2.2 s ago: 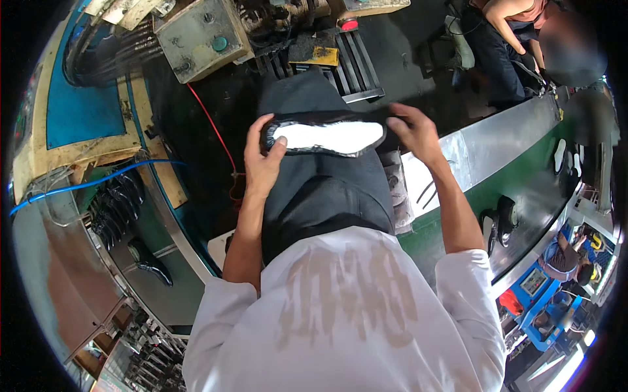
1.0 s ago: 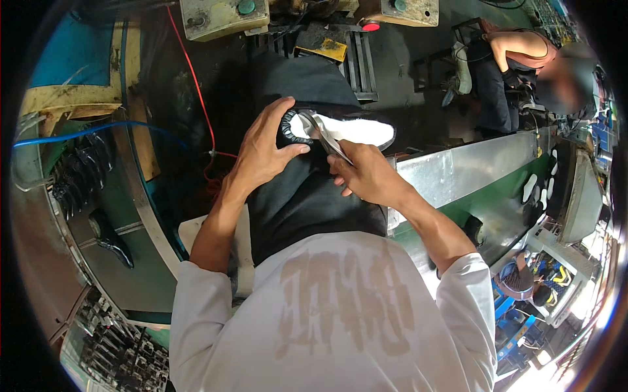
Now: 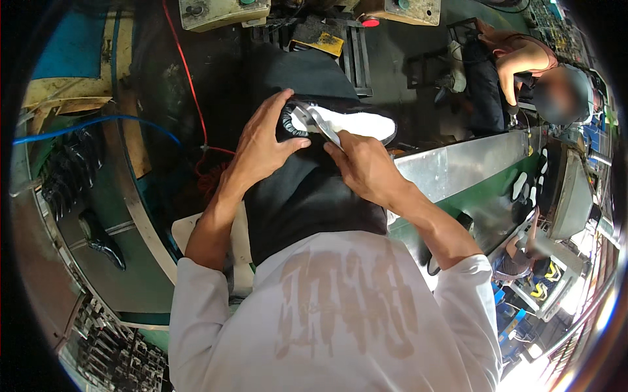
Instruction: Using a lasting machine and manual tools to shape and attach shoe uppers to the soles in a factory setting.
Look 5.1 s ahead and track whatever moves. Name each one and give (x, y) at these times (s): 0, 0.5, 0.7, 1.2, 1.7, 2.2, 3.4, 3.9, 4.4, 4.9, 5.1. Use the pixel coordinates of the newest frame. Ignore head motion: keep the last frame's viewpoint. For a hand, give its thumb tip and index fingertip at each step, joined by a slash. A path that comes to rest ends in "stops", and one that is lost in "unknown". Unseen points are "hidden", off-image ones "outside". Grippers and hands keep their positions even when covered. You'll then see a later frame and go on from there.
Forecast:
black shoe with white insole: (339, 123) (341, 123) (341, 120) (341, 120) (341, 121) (342, 129) (341, 127) (338, 123) (335, 121) (329, 123) (317, 127)
metal lasting pliers: (324, 128) (324, 128) (322, 127) (325, 125) (326, 127) (317, 138) (313, 118) (307, 117) (314, 98) (322, 121) (359, 109)
left hand: (302, 144)/(291, 91) (305, 143)/(292, 90) (304, 143)/(293, 91) (304, 141)/(292, 90) (304, 141)/(291, 92) (303, 148)/(298, 94) (294, 145)/(289, 115) (294, 140)/(281, 97) (291, 137)/(277, 90) (289, 139)/(278, 91) (282, 136)/(273, 89)
right hand: (332, 147)/(341, 148) (337, 154)/(352, 160) (328, 143)/(340, 142) (332, 153)/(344, 155) (329, 152)/(341, 152) (325, 160)/(338, 164) (325, 135)/(329, 143) (311, 139)/(322, 151) (327, 134)/(328, 148) (322, 139)/(333, 136) (353, 132)/(364, 128)

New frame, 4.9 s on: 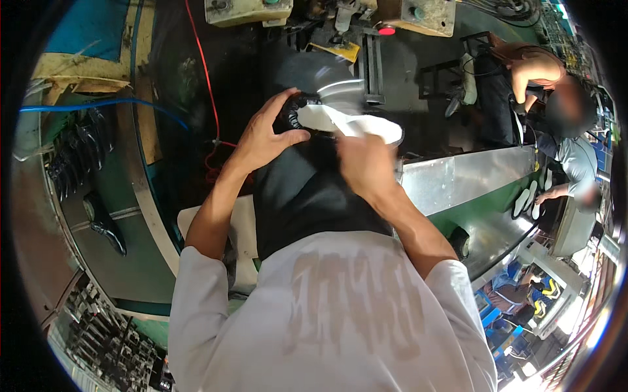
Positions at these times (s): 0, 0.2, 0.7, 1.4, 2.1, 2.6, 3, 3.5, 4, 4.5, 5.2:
black shoe with white insole: (343, 122) (333, 128) (330, 135) (346, 130) (343, 132) (335, 132) (295, 138) (149, 205) (115, 223) (104, 230) hidden
metal lasting pliers: (339, 118) (375, 112) (371, 152) (434, 67) (355, 82) (401, 63) (392, 105) (374, 113) (386, 101) (408, 151) (425, 199)
left hand: (304, 135)/(296, 88) (297, 132)/(291, 86) (322, 149)/(305, 120) (341, 152)/(313, 114) (344, 151)/(310, 116) (333, 154)/(306, 120) (274, 174)/(305, 138) (153, 205)/(131, 200) (131, 226)/(119, 207) (118, 229)/(106, 211) (129, 172)/(126, 160)
right hand: (337, 134)/(347, 134) (366, 133)/(377, 130) (344, 179)/(352, 174) (395, 88)/(400, 85) (368, 98)/(374, 80) (382, 87)/(388, 81) (378, 133)/(379, 125) (375, 133)/(374, 125) (385, 115)/(385, 111) (433, 126)/(433, 120) (408, 193)/(415, 199)

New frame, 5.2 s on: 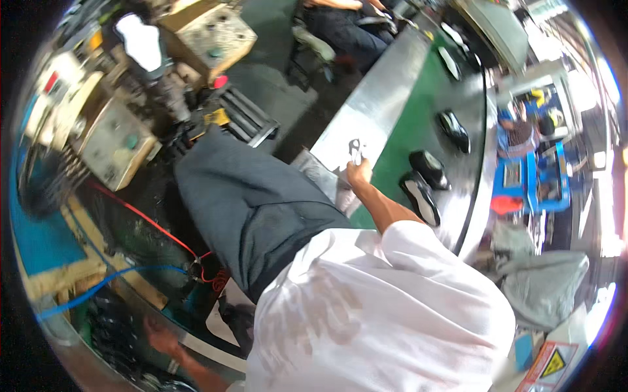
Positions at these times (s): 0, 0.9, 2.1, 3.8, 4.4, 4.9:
black shoe with white insole: (420, 198) (404, 189) (246, 171) (230, 70) (129, 19) (127, 37)
black shoe with white insole: (141, 43) (141, 43) (141, 43) (141, 43) (113, 136) (153, 183)
left hand: (156, 326)/(148, 320) (277, 142)/(280, 134) (210, 163)/(216, 153) (120, 72)/(126, 74) (92, 161)/(121, 141) (144, 200)/(143, 189)
right hand: (348, 163)/(360, 160) (397, 199)/(412, 194) (247, 140)/(239, 146) (277, 143)/(259, 117) (148, 63)/(134, 42) (144, 84)/(131, 54)

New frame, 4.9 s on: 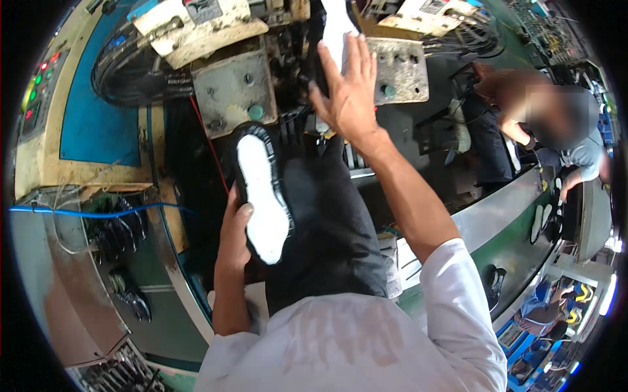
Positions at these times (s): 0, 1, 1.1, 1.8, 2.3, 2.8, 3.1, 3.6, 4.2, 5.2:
metal lasting pliers: (411, 269) (411, 269) (411, 269) (411, 269) (429, 254) (345, 247) (348, 238) (363, 203) (356, 205) (348, 197)
black shoe with white insole: (262, 194) (298, 176) (297, 175) (338, 222) (339, 226) (336, 227) (333, 233) (331, 229) stops
left hand: (245, 204)/(245, 180) (286, 186)/(283, 168) (284, 180)/(286, 166) (338, 244)/(317, 202) (333, 251)/(317, 212) (332, 257)/(317, 214) (333, 255)/(310, 209) (341, 206)/(327, 173) (342, 208)/(332, 173) (341, 205)/(322, 170)
right hand: (314, 87)/(320, 45) (270, 29)/outside (276, 32)/outside (421, 234)/(433, 232) (429, 250)/(430, 249) (363, 261)/(367, 251) (359, 253)/(364, 242) (367, 217)/(373, 228) (353, 220)/(353, 227) (359, 213)/(368, 209)

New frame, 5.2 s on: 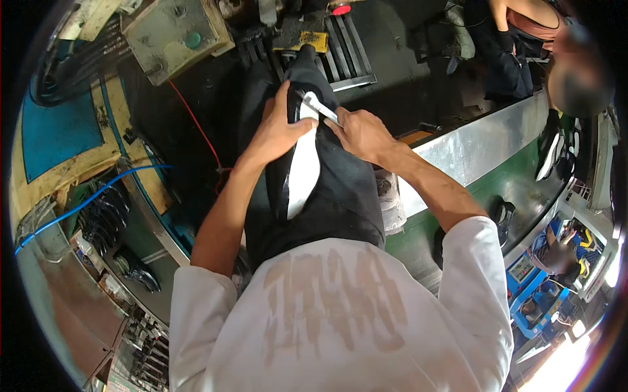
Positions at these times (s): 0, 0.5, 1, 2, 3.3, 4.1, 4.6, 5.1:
metal lasting pliers: (322, 109) (339, 70) (317, 105) hidden (432, 175) stops
black shoe with white insole: (300, 152) (304, 149) (223, 171) (146, 267) hidden hidden hidden hidden
black shoe with white insole: (450, 251) (450, 251) (450, 251) (450, 251) (450, 251) (458, 238) (400, 185) (325, 205)
left hand: (313, 119)/(284, 82) (301, 172)/(272, 139) (227, 196)/(207, 168) (155, 262)/(142, 256) (164, 210)/(163, 201) (400, 171)/(408, 159) (387, 127)/(367, 91) (293, 121)/(295, 92)
right hand: (336, 126)/(347, 120) (347, 97)/(354, 83) (343, 125)/(342, 114) (428, 94)/(431, 91) (455, 235)/(465, 235) (454, 227)/(444, 221) (374, 171)/(385, 133) (335, 132)/(345, 97)

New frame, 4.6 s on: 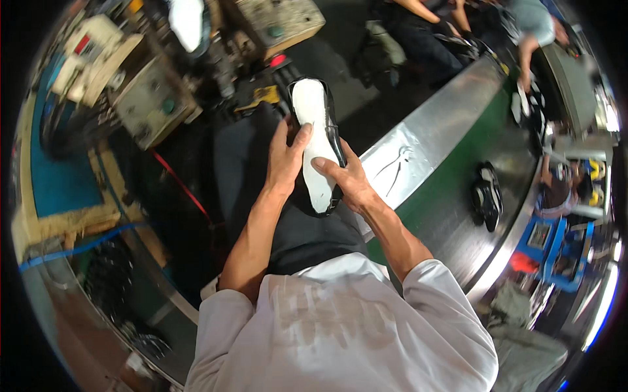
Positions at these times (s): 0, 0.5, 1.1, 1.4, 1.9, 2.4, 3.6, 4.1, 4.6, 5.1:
black shoe with white insole: (318, 145) (282, 177) (293, 185) (292, 183) (293, 183) (295, 179) (292, 184) (287, 167) (289, 160) (267, 35)
left hand: (314, 124)/(298, 108) (245, 142)/(244, 124) (256, 125)/(255, 126) (268, 136)/(261, 125) (264, 138)/(263, 127) (268, 150)/(266, 128) (275, 147)/(262, 132) (250, 128)/(251, 121) (252, 127)/(251, 121) (174, 12)/(183, 11)
right hand: (317, 162)/(327, 138) (277, 141)/(280, 116) (273, 126)/(278, 114) (280, 147)/(290, 123) (282, 148)/(289, 124) (288, 141)/(295, 123) (289, 167)/(300, 142) (305, 219)/(284, 192) (306, 211)/(291, 190) (276, 91)/(261, 56)

